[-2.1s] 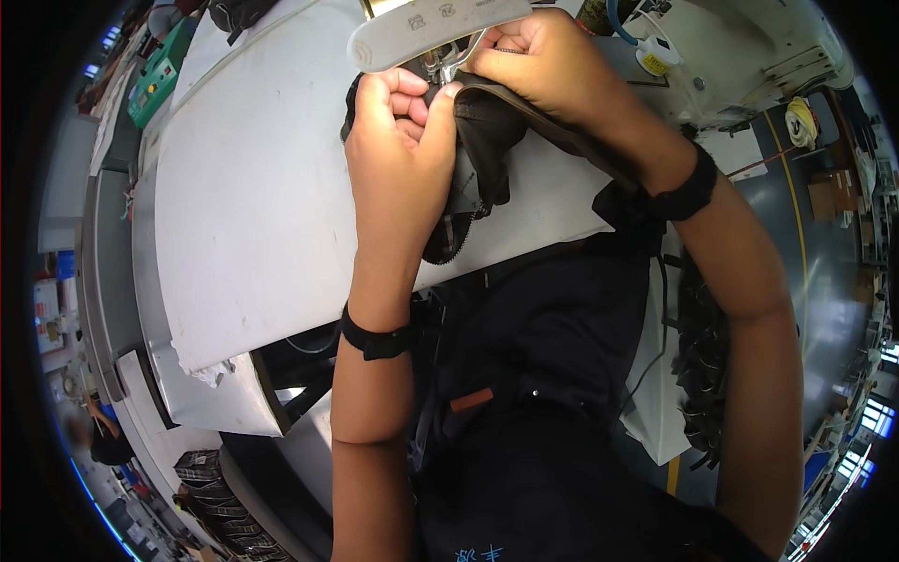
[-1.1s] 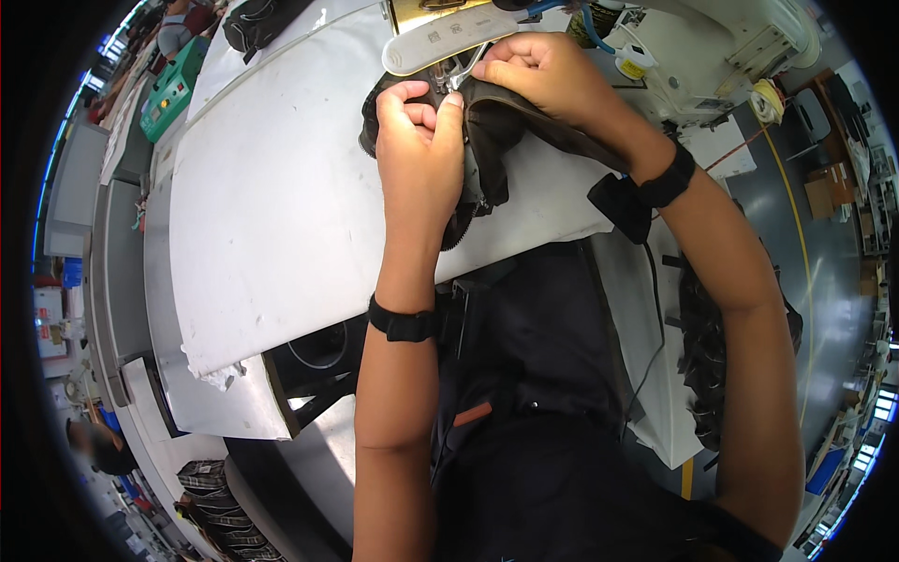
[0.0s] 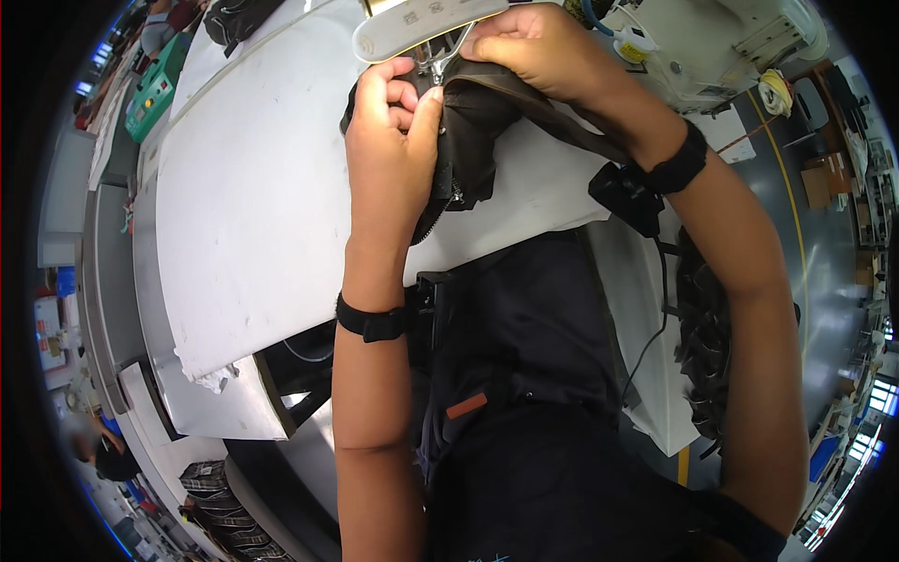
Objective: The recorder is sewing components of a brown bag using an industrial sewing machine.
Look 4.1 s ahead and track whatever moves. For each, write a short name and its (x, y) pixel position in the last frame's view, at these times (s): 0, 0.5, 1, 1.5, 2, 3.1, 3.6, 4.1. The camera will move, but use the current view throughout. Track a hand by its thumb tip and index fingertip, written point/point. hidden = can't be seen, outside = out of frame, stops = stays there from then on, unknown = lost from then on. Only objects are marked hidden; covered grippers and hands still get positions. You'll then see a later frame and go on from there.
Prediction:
blue thread snips on an orange cord: hidden hidden hidden hidden hidden (627, 166) (628, 173) (488, 121)
left hand: (440, 96)/(414, 71) (439, 91)/(412, 80) (437, 92)/(413, 85) (438, 69)/(405, 77) (417, 120)/(405, 94) (418, 136)/(423, 94) (406, 130)/(392, 96) (432, 114)/(414, 103)
right hand: (467, 44)/(458, 50) (464, 58)/(456, 65) (455, 59)/(451, 64) (448, 57)/(444, 64) (450, 43)/(459, 51) (628, 229)/(630, 204) (633, 180)/(628, 178) (558, 160)/(539, 104)

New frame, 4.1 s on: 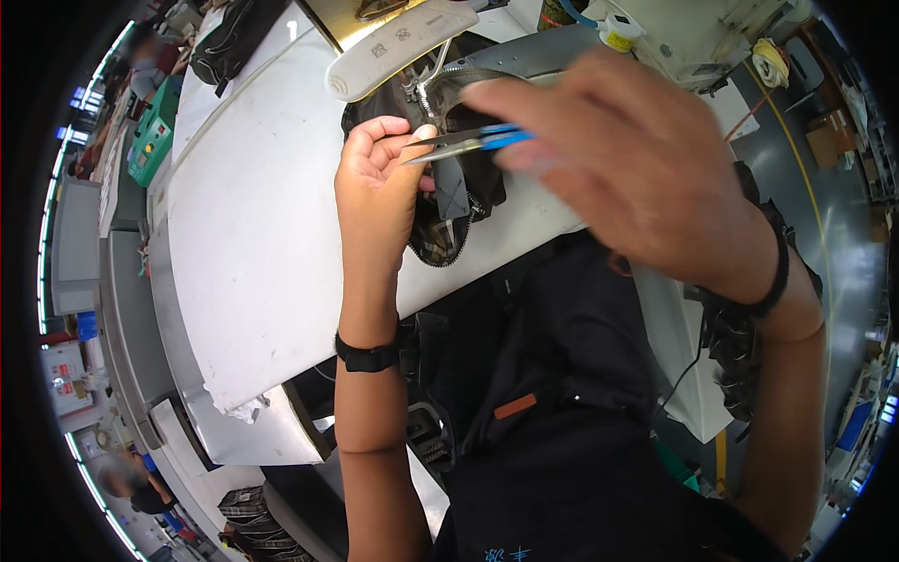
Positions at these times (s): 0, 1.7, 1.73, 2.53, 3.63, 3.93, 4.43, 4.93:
brown zippered bag with plaid lining: (447, 126) (447, 126) (447, 126) (447, 126) (447, 126) (447, 126) (447, 126) (469, 140)
blue thread snips on an orange cord: (478, 140) (457, 104) (455, 104) (453, 105) (494, 77) (702, 160) (616, 145) (623, 153)
left hand: (426, 134)/(407, 124) (388, 118)/(407, 119) (389, 119)/(408, 118) (400, 117)/(392, 116) (400, 107)/(389, 107) (401, 108)/(391, 106) (379, 128)/(378, 119) (416, 161)/(417, 119)
right hand: (554, 169)/(526, 115) (501, 142)/(514, 123) (503, 143)/(516, 125) (477, 110)/(473, 106) (511, 82)/(505, 80) (693, 178)/(697, 143) (613, 156)/(619, 134) (509, 216)/(489, 185)

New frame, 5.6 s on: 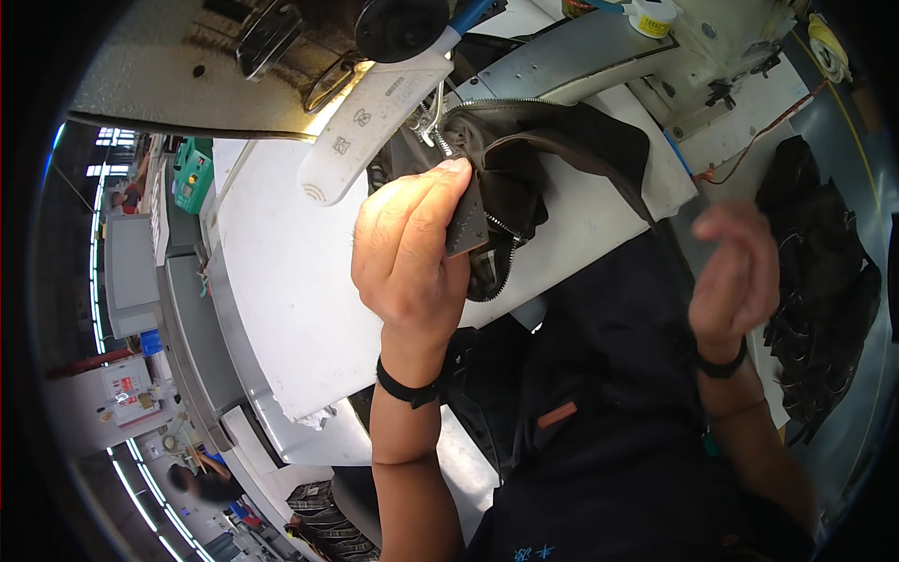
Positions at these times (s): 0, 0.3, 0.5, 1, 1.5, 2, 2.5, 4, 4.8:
brown zippered bag with plaid lining: (503, 166) (496, 160) (494, 151) (487, 151) (494, 137) (493, 138) (493, 139) (497, 121) (505, 149)
left hand: (459, 196)/(454, 169) (455, 222)/(451, 187) (445, 252)/(462, 219) (429, 155)/(423, 146) (440, 144)/(432, 150) (435, 149)/(431, 151) (436, 145)/(428, 147) (427, 144)/(431, 137) (441, 180)/(442, 150)
right hand: (725, 249)/(691, 207) (485, 211)/(454, 250) (466, 185)/(431, 224) (458, 171)/(462, 222) (471, 159)/(489, 213) (468, 159)/(478, 210) (465, 157)/(472, 210) (467, 135)/(478, 183) (549, 111)/(514, 78)

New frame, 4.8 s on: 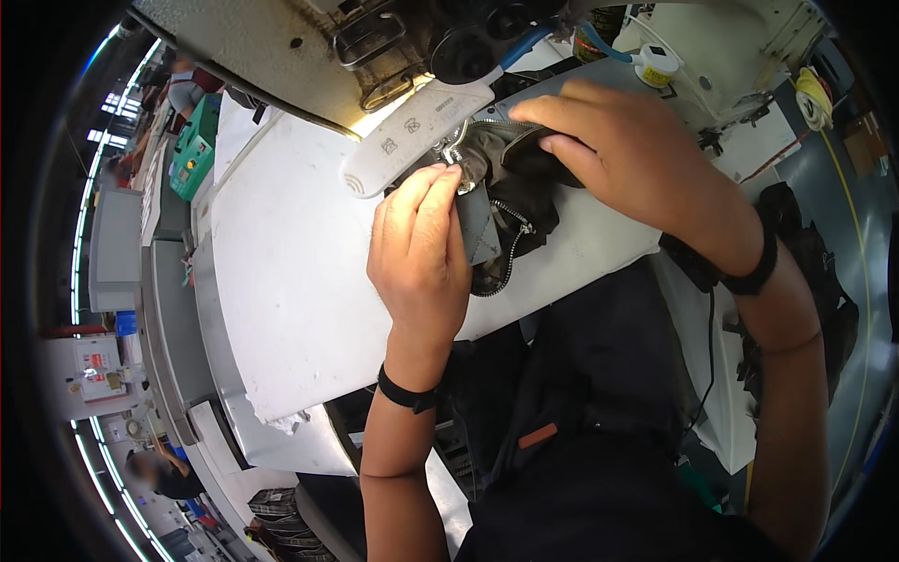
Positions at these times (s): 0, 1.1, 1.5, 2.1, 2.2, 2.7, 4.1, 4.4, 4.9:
brown zippered bag with plaid lining: (508, 176) (510, 178) (509, 180) (511, 178) (511, 177) (509, 178) (511, 173) (504, 170) (463, 200)
left hand: (448, 197)/(454, 169) (467, 233)/(461, 168) (470, 228)/(458, 162) (461, 226)/(468, 170) (462, 226)/(462, 167) (453, 224)/(456, 168) (462, 203)/(456, 161) (501, 191)/(443, 159) (421, 170)/(419, 151)
right hand: (554, 145)/(527, 112) (550, 140)/(516, 120) (550, 140)/(519, 119) (546, 140)/(517, 124) (546, 140)/(518, 127) (543, 139)/(515, 124) (546, 137)/(525, 118) (553, 156)/(534, 136) (469, 205)/(504, 229)

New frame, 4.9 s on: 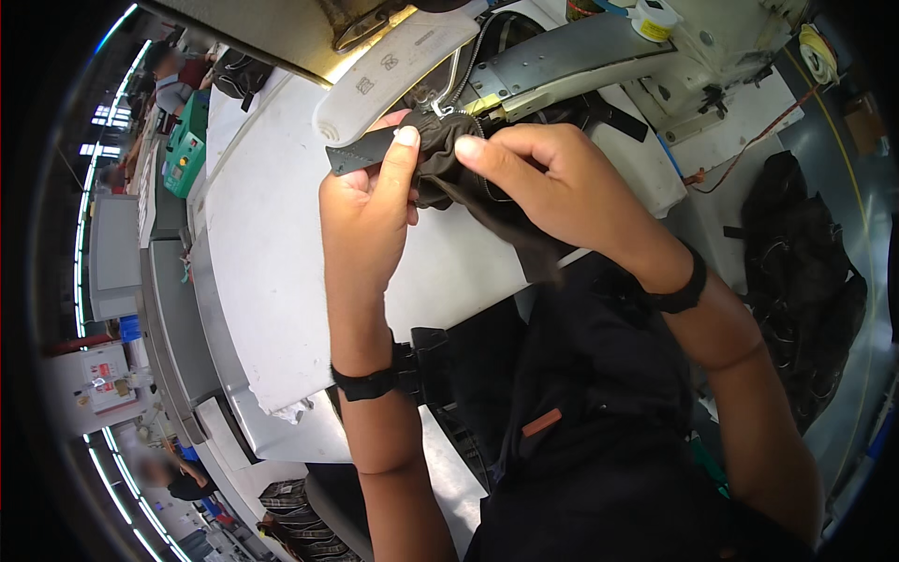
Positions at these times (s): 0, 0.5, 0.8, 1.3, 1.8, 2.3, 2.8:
left hand: (410, 133)/(408, 117) (429, 131)/(410, 105) (436, 128)/(411, 104) (414, 120)/(412, 110) (401, 105)/(405, 95) (426, 136)/(412, 125) (433, 127)/(418, 118)
right hand: (463, 166)/(502, 191) (466, 147)/(474, 175) (469, 131)/(466, 148) (462, 130)/(466, 142) (465, 118)/(471, 129) (469, 118)/(484, 131) (467, 112)/(495, 130)

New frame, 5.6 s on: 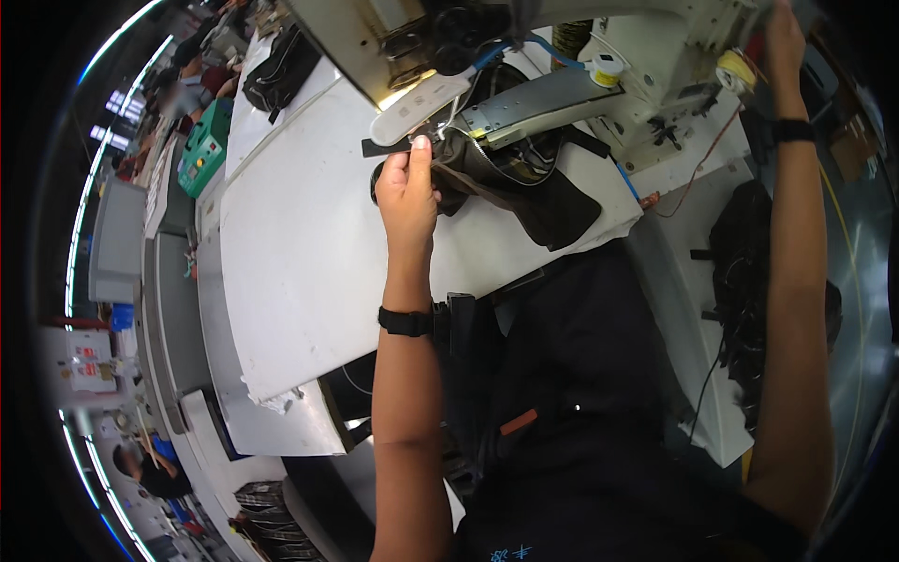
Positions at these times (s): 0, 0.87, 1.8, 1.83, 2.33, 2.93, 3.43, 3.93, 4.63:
brown zippered bag with plaid lining: (492, 166) (419, 205) (415, 214) (413, 214) (412, 213) (386, 223) (394, 216) (418, 204) (421, 201)
blue thread snips on an orange cord: (627, 181) (627, 181) (631, 159) (634, 160) (534, 227) (370, 230) (386, 216) (623, 195) (736, 257)
left hand: (419, 140)/(433, 155) (327, 239)/(326, 231) (371, 252)/(354, 237) (373, 252)/(355, 237) (382, 254)/(366, 241) (386, 252)/(364, 240) (386, 249)/(363, 239) (349, 250)/(356, 234) (334, 252)/(347, 241)
right hand: outside outside (634, 164)/(635, 155) (639, 166)/(639, 158) (565, 221)/(556, 209) (400, 227)/(387, 204) (410, 215)/(414, 204) (609, 191)/(615, 175) (719, 245)/(722, 229)

